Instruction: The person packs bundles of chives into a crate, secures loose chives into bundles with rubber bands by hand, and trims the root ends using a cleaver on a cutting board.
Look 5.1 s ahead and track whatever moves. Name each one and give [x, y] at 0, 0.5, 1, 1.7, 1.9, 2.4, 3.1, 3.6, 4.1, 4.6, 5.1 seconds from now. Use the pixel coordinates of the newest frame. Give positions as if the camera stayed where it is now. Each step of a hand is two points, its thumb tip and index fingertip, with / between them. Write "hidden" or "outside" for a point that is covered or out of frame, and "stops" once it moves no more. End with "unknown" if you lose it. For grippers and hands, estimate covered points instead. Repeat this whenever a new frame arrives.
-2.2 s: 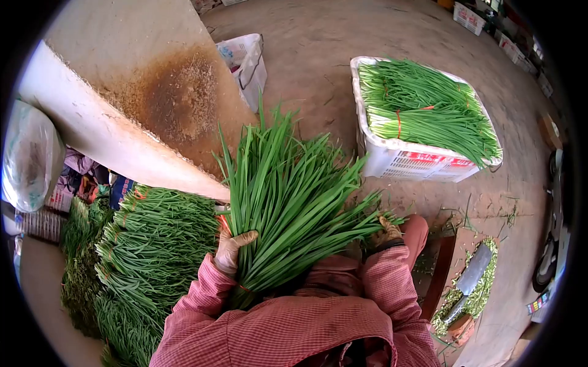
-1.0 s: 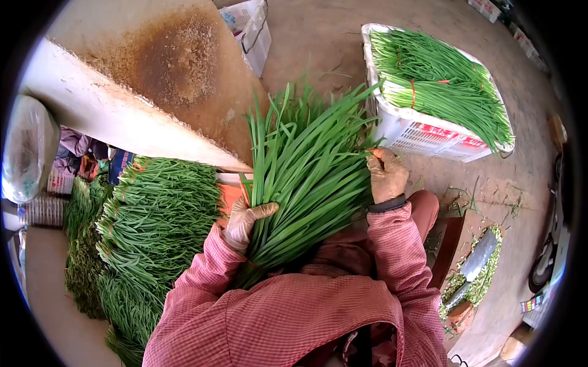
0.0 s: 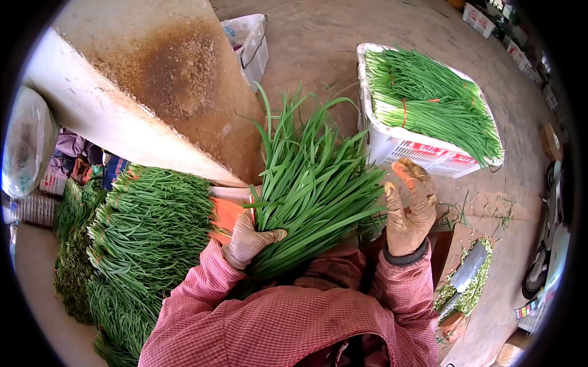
chive bundle with red band: [303, 211] [290, 209] [293, 195] [313, 210] [325, 203] [321, 210] [319, 198] [289, 197] [288, 198] [294, 186] [284, 203]
left hand: [286, 233]/[283, 209] [264, 214]/[268, 202] [256, 222]/[268, 206] [292, 248]/[298, 211] [293, 250]/[310, 228] [294, 250]/[311, 228] [309, 232]/[306, 176] [263, 191]/[267, 172] [260, 191]/[265, 173] [265, 191]/[266, 176] [257, 186]/[259, 170]
right hand: [387, 187]/[399, 166] [367, 169]/[366, 154] [268, 227]/[275, 209] [410, 213]/[434, 187] [324, 239]/[315, 213] [340, 209]/[354, 187] [366, 248]/[374, 227] [303, 247]/[297, 216] [388, 225]/[397, 208] [276, 242]/[275, 193] [332, 234]/[348, 204]

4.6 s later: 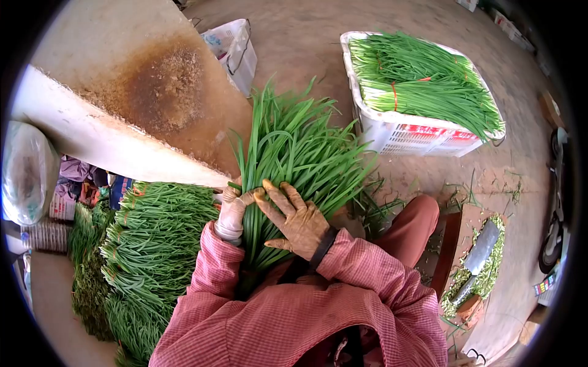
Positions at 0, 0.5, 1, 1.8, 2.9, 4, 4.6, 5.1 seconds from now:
chive bundle with red band: [285, 183] [279, 202] [288, 198] [295, 193] [387, 221] [266, 263] [269, 271] [258, 259]
left hand: [257, 193]/[257, 177] [249, 188]/[250, 173] [225, 216]/[230, 204] [204, 187]/[227, 155] [365, 251]/[393, 201] [242, 273]/[266, 255] [240, 262]/[273, 264] [244, 269]/[262, 246]
right hand: [273, 241]/[264, 193] [332, 228]/[346, 196] [301, 255]/[285, 237] [299, 234]/[302, 180] [468, 177]/[481, 152] [369, 197]/[368, 172] [319, 234]/[312, 227] [409, 192]/[422, 174]

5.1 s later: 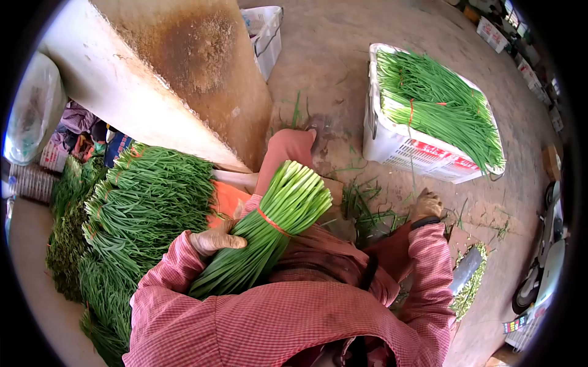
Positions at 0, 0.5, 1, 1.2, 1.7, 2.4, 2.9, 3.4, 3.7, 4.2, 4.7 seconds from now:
chive bundle with red band: [260, 237] [274, 220] [259, 217] [249, 211] [261, 221] [273, 215] [272, 214] [265, 203] [274, 204] [301, 156] [227, 156]
left hand: [247, 243]/[263, 225] [225, 229]/[236, 168] [245, 217]/[265, 202] [241, 218]/[253, 193] [239, 208]/[264, 173] [254, 207]/[279, 196] [254, 202]/[279, 190] [268, 192]/[274, 173] [284, 207]/[266, 154] [266, 154]/[279, 143] [220, 176]/[223, 129]
right hand: [408, 202]/[422, 188] [333, 205]/[302, 174] [357, 213]/[345, 216] [367, 210]/[385, 186] [309, 207]/[296, 173] [320, 208]/[317, 216] [362, 211]/[364, 209] [304, 209]/[301, 211] [300, 211]/[296, 202] [262, 171]/[260, 168] [354, 221]/[405, 130]

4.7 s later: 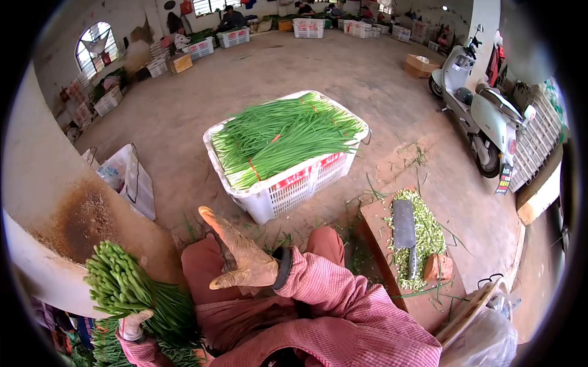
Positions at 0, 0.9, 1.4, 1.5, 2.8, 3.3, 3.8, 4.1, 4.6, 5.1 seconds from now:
chive bundle with red band: [147, 298] [232, 84] [255, 124] [256, 136] [273, 146] [279, 151] [290, 142] [286, 142] stops
left hand: [151, 313]/[134, 282] [241, 193]/[241, 175] [267, 164]/[251, 160] [268, 166]/[251, 161] [252, 137]/[246, 149] [251, 144]/[240, 157] [283, 141]/[268, 122] [295, 154]/[280, 127] unknown
right hand: [211, 295]/[200, 222] [258, 93]/[236, 56] [274, 122]/[249, 108] [270, 139]/[247, 125] [268, 140]/[258, 133] [279, 127]/[278, 127] [315, 185]/[326, 180] [356, 161]/[365, 155] [358, 152]/[359, 150] [314, 136]/[340, 129]

